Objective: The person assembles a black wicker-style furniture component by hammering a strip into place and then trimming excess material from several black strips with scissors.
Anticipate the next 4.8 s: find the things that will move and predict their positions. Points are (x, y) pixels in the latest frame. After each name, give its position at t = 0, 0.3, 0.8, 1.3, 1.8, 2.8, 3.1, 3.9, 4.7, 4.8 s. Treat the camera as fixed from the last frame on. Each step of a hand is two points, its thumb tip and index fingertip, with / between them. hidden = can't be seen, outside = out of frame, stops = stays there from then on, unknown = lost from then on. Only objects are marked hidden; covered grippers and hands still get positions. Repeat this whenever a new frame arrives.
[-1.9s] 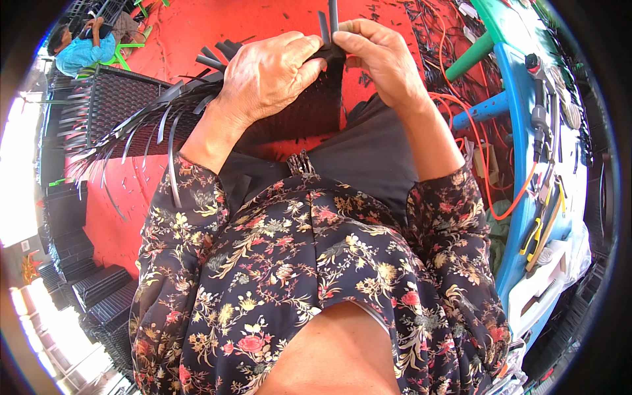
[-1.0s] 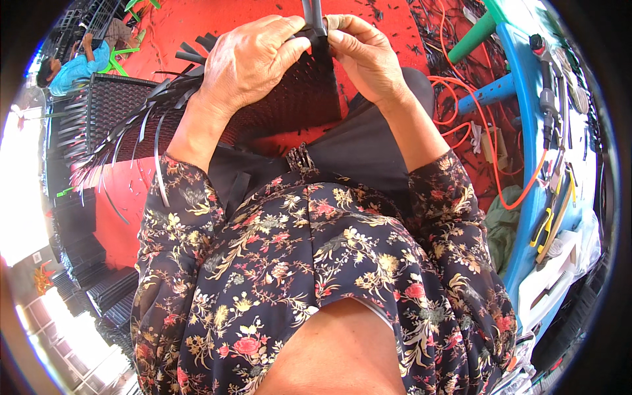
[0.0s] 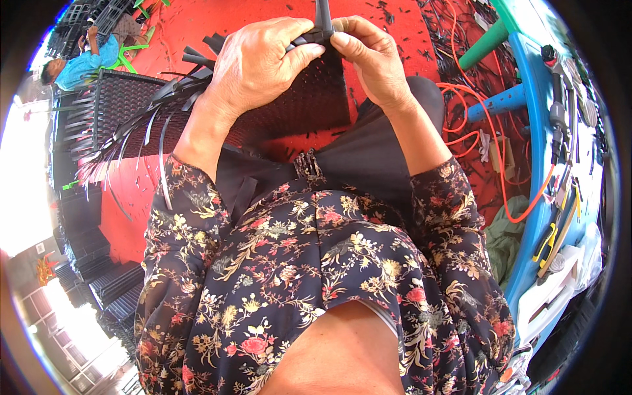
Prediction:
black woven wicker panel: (269, 115) (269, 117) (273, 117) (283, 120) (294, 118) (300, 120) (299, 119) (276, 116) (270, 113) (270, 113)
left hand: (317, 50)/(309, 26) (322, 46)/(308, 27) (319, 58)/(312, 33) (322, 63)/(316, 37) (326, 59)/(315, 39) (328, 67)/(317, 48) (327, 66)/(315, 43) (316, 49)/(310, 30) (311, 39)/(304, 21) (313, 40)/(306, 22)
right hand: (336, 34)/(324, 25) (343, 30)/(329, 26) (342, 28)/(326, 27) (332, 15)/(315, 24) (313, 15)/(311, 28) (346, 56)/(344, 39) (342, 49)/(337, 35) (336, 57)/(336, 37) (324, 49)/(337, 18) (325, 48)/(337, 18)

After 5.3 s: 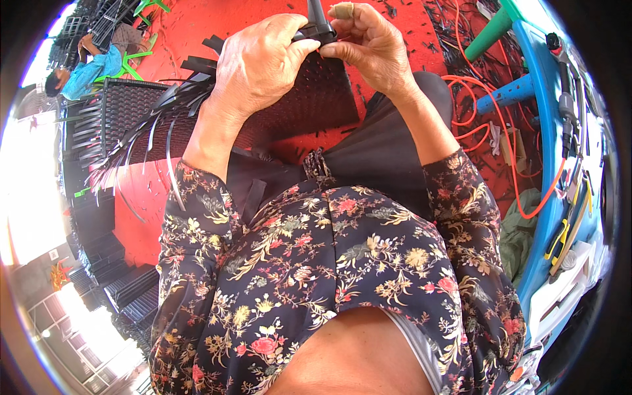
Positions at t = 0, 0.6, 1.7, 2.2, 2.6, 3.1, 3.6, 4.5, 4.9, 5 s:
long black plastic wicker strip: (318, 15) (314, 14) (312, 11) (314, 17) (318, 25) (315, 12) (326, 18) (327, 28) (333, 38) (336, 42)
right hand: (320, 52)/(327, 16) (319, 47)/(328, 13) (307, 1)/outside (305, 4)/outside (308, 11)/outside (322, 9)/outside (326, 51)/(339, 41) (334, 56)/(345, 52) (342, 69)/(353, 65) (343, 72)/(356, 67)

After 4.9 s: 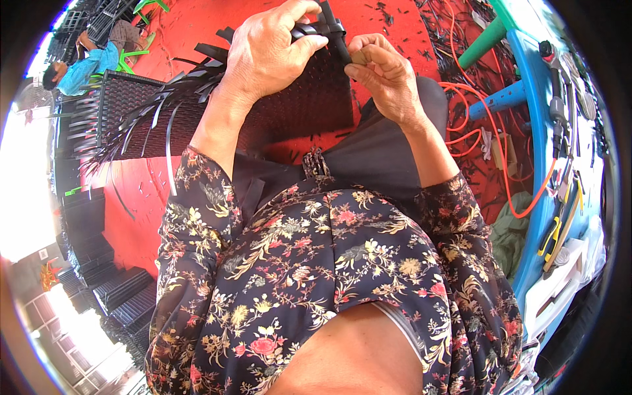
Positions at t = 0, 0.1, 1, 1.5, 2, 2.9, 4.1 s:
black woven wicker panel: (272, 111) (273, 112) (275, 111) (272, 112) (268, 111) (264, 109) (257, 110)
long black plastic wicker strip: (337, 41) (339, 45) (342, 52) (342, 59) stops
left hand: (317, 40)/(311, 16) (320, 43)/(316, 15) (314, 40)/(322, 15) (314, 42)/(321, 20) (312, 37)/(319, 20) (313, 33)/(317, 24) (306, 33)/(314, 20)
right hand: (344, 71)/(354, 67) (345, 73)/(357, 70) (341, 68)/(350, 63) (339, 58)/(348, 58) (337, 58)/(340, 48) stops

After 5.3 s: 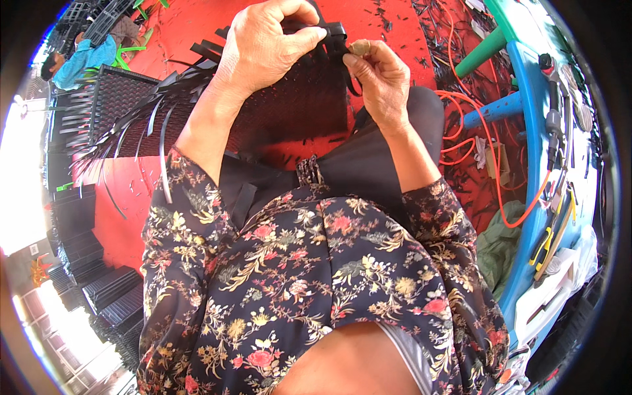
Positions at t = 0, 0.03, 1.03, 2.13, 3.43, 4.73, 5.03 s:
long black plastic wicker strip: (347, 69) (346, 70) (350, 83) (348, 76) (347, 77) (348, 70) (332, 30)
left hand: (316, 34)/(310, 25) (316, 33)/(309, 24) (303, 31)/(307, 23) (304, 43)/(298, 28) (311, 33)/(309, 26) (309, 37)/(310, 20) (298, 39)/(305, 25)
right hand: (344, 56)/(349, 50) (343, 55)/(349, 51) (348, 71)/(350, 68) (323, 21)/(346, 24) (340, 59)/(347, 50) (338, 32)/(347, 17) outside

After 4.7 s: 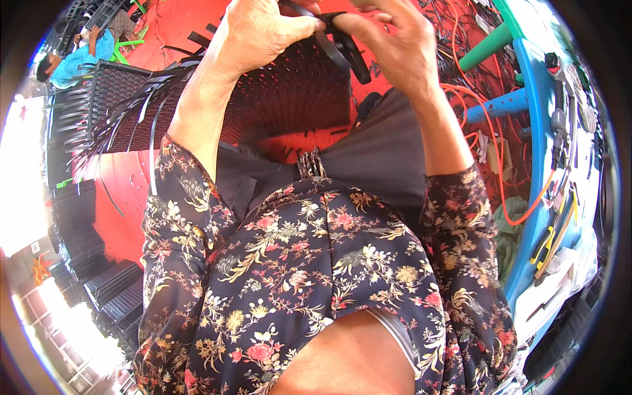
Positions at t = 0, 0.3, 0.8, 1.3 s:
long black plastic wicker strip: (355, 57) (341, 15) (340, 10) (334, 7)
left hand: (314, 23)/(316, 6) (304, 25)/(311, 11) (315, 42)/(322, 4) (323, 15)/(322, 11)
right hand: (346, 19)/(355, 4) outside outside (383, 74)/(383, 68)

